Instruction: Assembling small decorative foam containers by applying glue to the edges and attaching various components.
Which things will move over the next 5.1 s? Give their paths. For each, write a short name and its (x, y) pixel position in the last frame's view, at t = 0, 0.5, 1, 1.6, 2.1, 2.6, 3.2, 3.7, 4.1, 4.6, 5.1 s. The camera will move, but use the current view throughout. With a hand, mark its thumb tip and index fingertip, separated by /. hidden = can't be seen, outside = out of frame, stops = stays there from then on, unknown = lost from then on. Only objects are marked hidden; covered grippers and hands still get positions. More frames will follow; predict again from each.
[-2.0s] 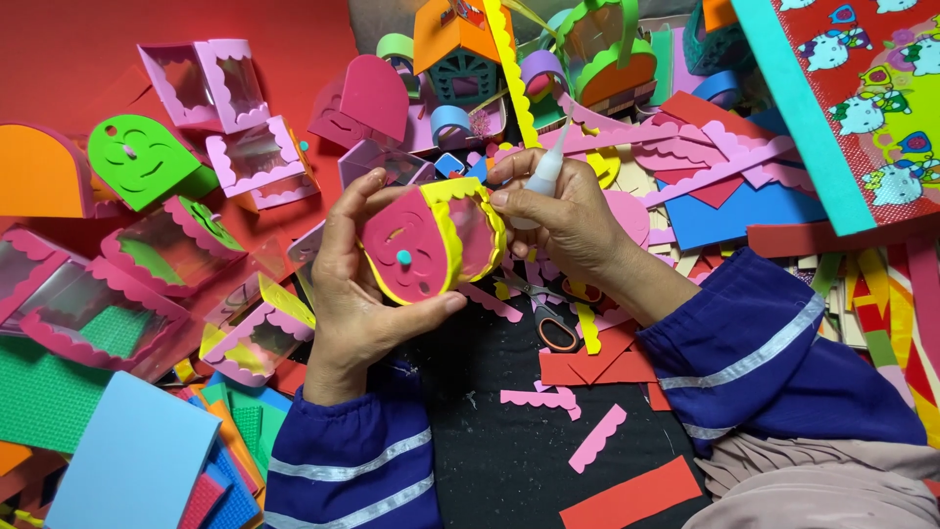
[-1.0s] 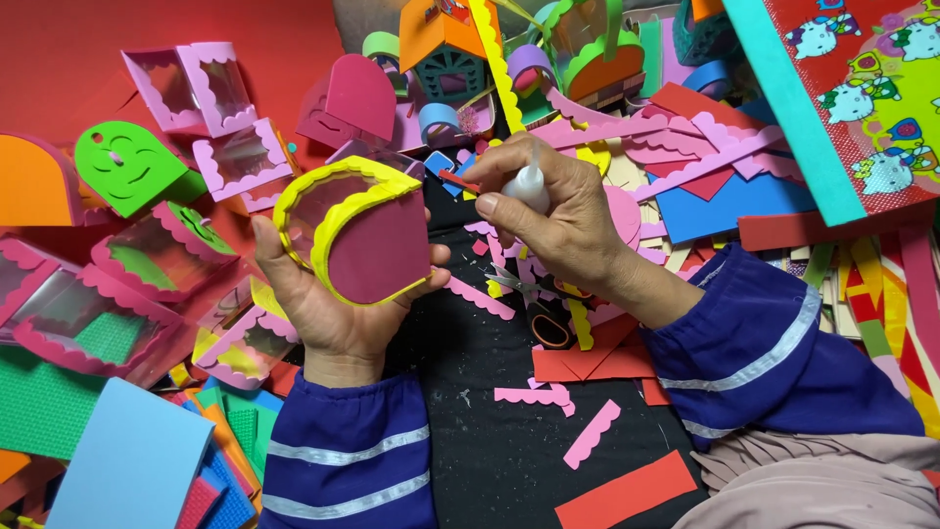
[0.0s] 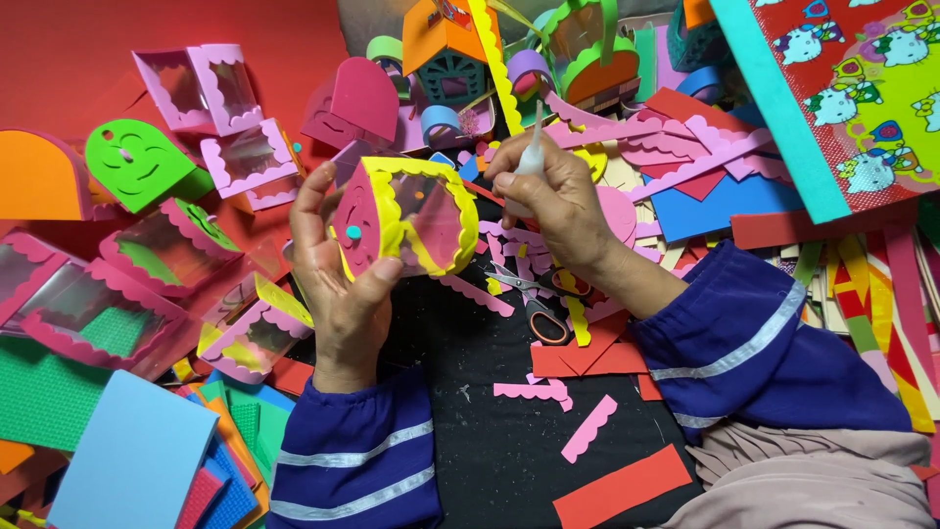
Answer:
magenta foam container with yellow trim: (404, 217) (253, 206) (17, 339) outside (10, 404) (103, 419) stops
small glue bottle: (527, 169) (487, 191) (518, 159) (483, 165) stops
lilac foam container with clear wall: (352, 159) (352, 159) (352, 159) (352, 159) (352, 159) (352, 159) (352, 159) (352, 159) (352, 159) (352, 159) (400, 171)
red foam rectangle: (623, 488) (623, 488) (623, 488) (623, 488) (623, 488) (623, 488) (623, 488) (609, 484) (674, 136) (685, 113) (686, 102)
light blue foam sheet: (135, 453) (135, 453) (135, 453) (135, 453) (135, 453) (135, 453) (246, 438) (251, 446) outside stops
left hand: (388, 267)/(330, 166) (353, 209)/(109, 151) (203, 266)/outside outside (73, 388)/outside (40, 341)/outside (353, 517)/(299, 423) (326, 518)/(280, 453) (357, 266)/(326, 235) (449, 184)/(417, 155) (432, 187)/(421, 165)
right hand: (506, 183)/(497, 174) (473, 215)/(479, 202) (506, 187)/(521, 148) (468, 250)/(485, 216) (436, 330)/(439, 308) (445, 325)/(449, 300) (547, 370)/(542, 342) (632, 447)/(619, 426) (628, 129)/(656, 87) (630, 131)/(644, 104) (635, 132)/(635, 109)

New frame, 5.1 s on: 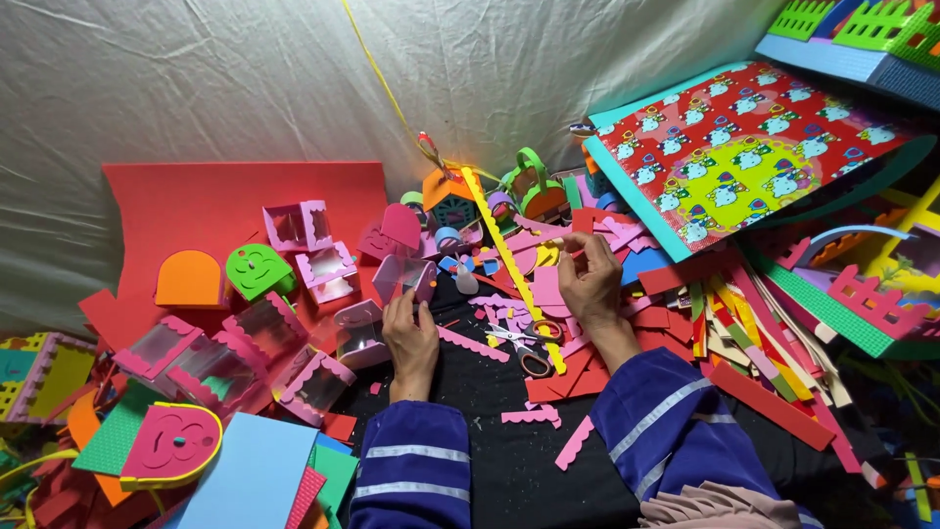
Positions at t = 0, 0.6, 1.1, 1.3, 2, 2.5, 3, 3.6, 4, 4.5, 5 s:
lilac foam container with clear wall: (404, 279) (394, 279) (384, 267) (388, 265) (389, 269) (384, 298) (372, 294) (350, 290) (395, 312) (375, 306) (410, 335)
long yellow scalloped strip: (511, 267) (511, 267) (500, 261) (500, 267) (525, 207) (450, 305) (452, 294) (580, 221) (549, 230) (608, 244) (616, 239)
red foam rectangle: (582, 226) (572, 234) (587, 257) stops
left hand: (424, 303)/(416, 287) (403, 304)/(394, 289) (394, 298)/(386, 284) (399, 298)/(393, 289) (397, 306)/(391, 302) (371, 314)/(373, 309) (334, 312)/(342, 315) (315, 322)/(324, 304) (343, 321)/(351, 323) (327, 325)/(340, 325) (362, 332)/(375, 334)
right hand: (567, 254)/(562, 239) (560, 258)/(552, 246) (508, 295)/(509, 271) (511, 298)/(510, 270) (528, 263)/(531, 246) (537, 276)/(525, 267) (520, 289)/(516, 271) (567, 250)/(557, 242) (559, 259)/(552, 245) (596, 246)/(589, 247) (602, 235)/(589, 242)

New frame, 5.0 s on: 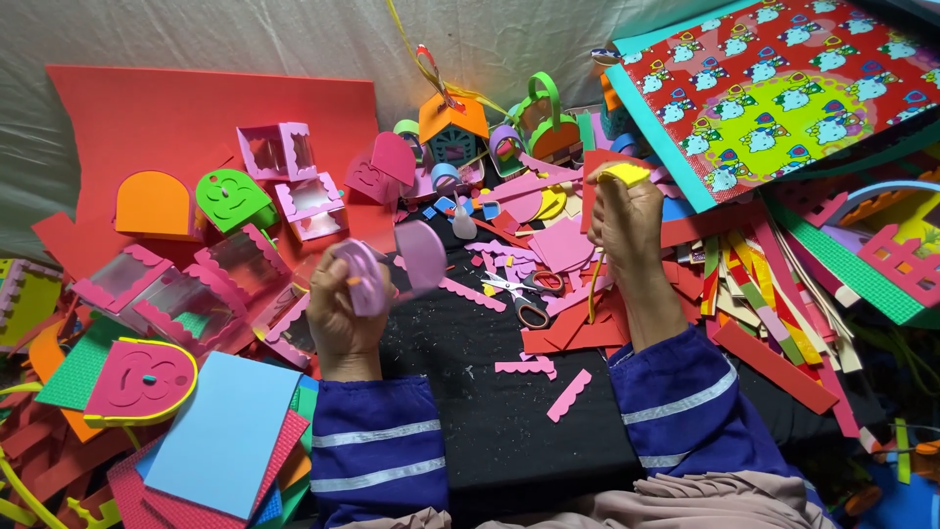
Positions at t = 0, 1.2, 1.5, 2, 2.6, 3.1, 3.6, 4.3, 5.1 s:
lilac foam container with clear wall: (391, 267) (484, 340) stops
long yellow scalloped strip: (614, 173) (364, 228) (271, 239) (331, 189) (391, 176) (387, 176) (386, 183) stops
short yellow scalloped piece: hidden hidden hidden hidden hidden (560, 276) (549, 325) stops
pink arch-shaped foam pieces: (562, 244) (562, 244) (562, 244) (562, 244) (562, 244) (562, 244) (562, 244) (560, 248) (579, 220)
left hand: (341, 261)/(354, 264) (442, 248)/(454, 247) (344, 238)/(358, 238) (402, 247)/(390, 249) (390, 240)/(381, 241) (386, 241)/(377, 234) (385, 242)/(370, 229) stops
right hand: (600, 172)/(586, 180) (455, 266)/(462, 269) (525, 208)/(525, 215) (628, 240)/(623, 244) (650, 238)/(642, 229) (594, 255)/(574, 249) (596, 225)/(613, 200) (569, 275)/(575, 222) (567, 262)/(592, 217)

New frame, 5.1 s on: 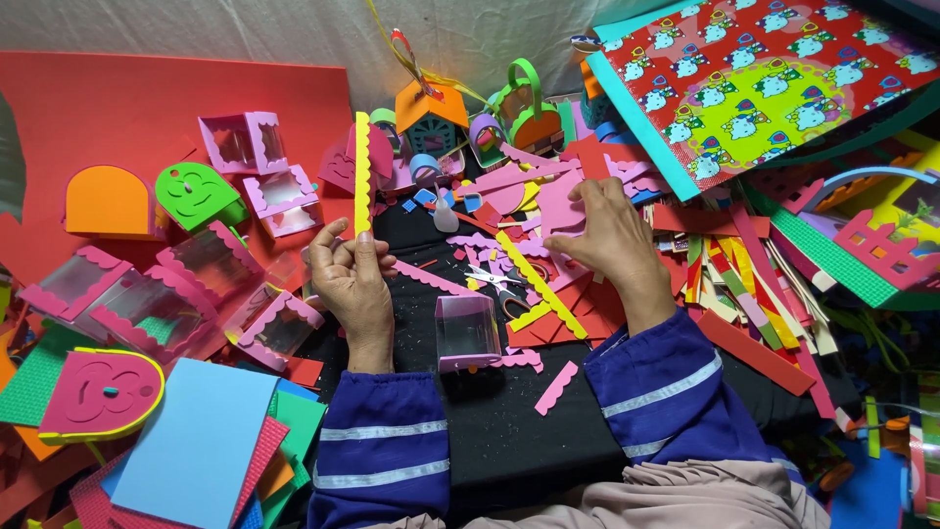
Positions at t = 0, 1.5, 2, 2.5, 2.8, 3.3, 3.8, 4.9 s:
long yellow scalloped strip: (361, 178) (366, 182) (369, 182) (373, 183) (373, 181) (351, 165) (339, 182) (351, 181)
medium yellow scalloped strip: (540, 284) (540, 284) (551, 155) (551, 166) stops
short yellow scalloped piece: (529, 316) (529, 316) (529, 316) (529, 316) (530, 324) (548, 313) (551, 310) hidden
pink scalloped foam strip: (567, 276) (571, 261) (530, 245) (533, 243) (572, 241) (572, 241) (572, 241) hidden
left hand: (361, 234)/(343, 221) (363, 234)/(347, 220) (366, 234)/(350, 221) (374, 233)/(360, 221) (371, 235)/(360, 223) (379, 236)/(363, 213) (392, 240)/(374, 224) (394, 238)/(375, 223)
right hand: (550, 248)/(574, 202) (599, 256)/(589, 253) (574, 272)/(588, 272) (608, 268)/(603, 262) (548, 326)/(542, 308) (563, 319)/(548, 313) (563, 334)/(566, 308) (554, 284)/(556, 270)

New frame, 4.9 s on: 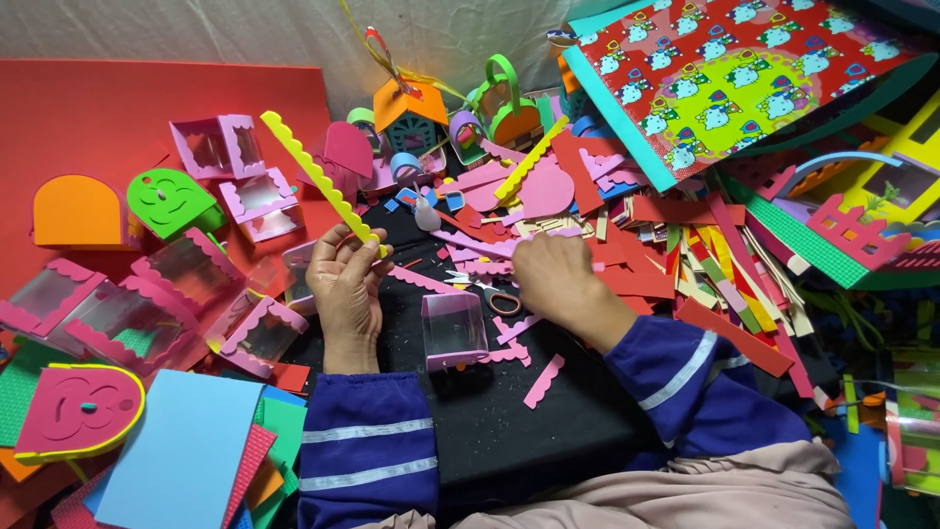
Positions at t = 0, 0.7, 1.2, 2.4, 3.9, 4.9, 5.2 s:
short yellow scalloped piece: hidden (587, 196) (559, 204) (563, 210) (577, 222) (461, 198) (511, 185)
right hand: (534, 279)/(535, 265) (605, 215)/(589, 157) (567, 215)/(564, 187) (563, 227)/(559, 211) (590, 232)/(598, 219) (481, 212)/(450, 178) (531, 200)/(507, 177)

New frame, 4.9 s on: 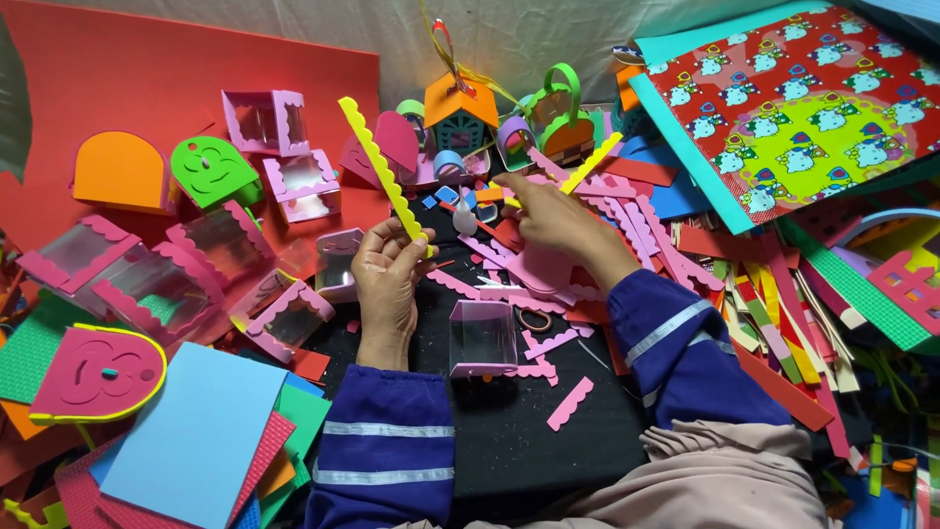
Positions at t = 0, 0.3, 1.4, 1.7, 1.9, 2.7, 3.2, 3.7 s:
long yellow scalloped strip: (383, 173) (388, 175) (392, 175) (393, 173) (394, 173) (394, 168) (408, 177) (409, 178)
short yellow scalloped piece: (511, 201) (567, 196) (561, 236) (565, 217) (575, 252) (683, 229) hidden hidden
pink arch-shaped foam pieces: (543, 269) (543, 269) hidden hidden (555, 244) (569, 243) stops
left hand: (420, 240)/(402, 222) (424, 240)/(405, 222) (428, 239)/(409, 221) (429, 239)/(410, 221) (429, 237)/(410, 219) (430, 236)/(411, 217) (442, 237)/(421, 214) (441, 238)/(423, 214)
right hand: (530, 218)/(502, 179) (586, 213)/(564, 186) (566, 247)/(568, 232) (574, 217)/(578, 207) (581, 270)/(594, 248) (683, 245)/(692, 238) (620, 258)/(623, 249) (637, 270)/(631, 247)

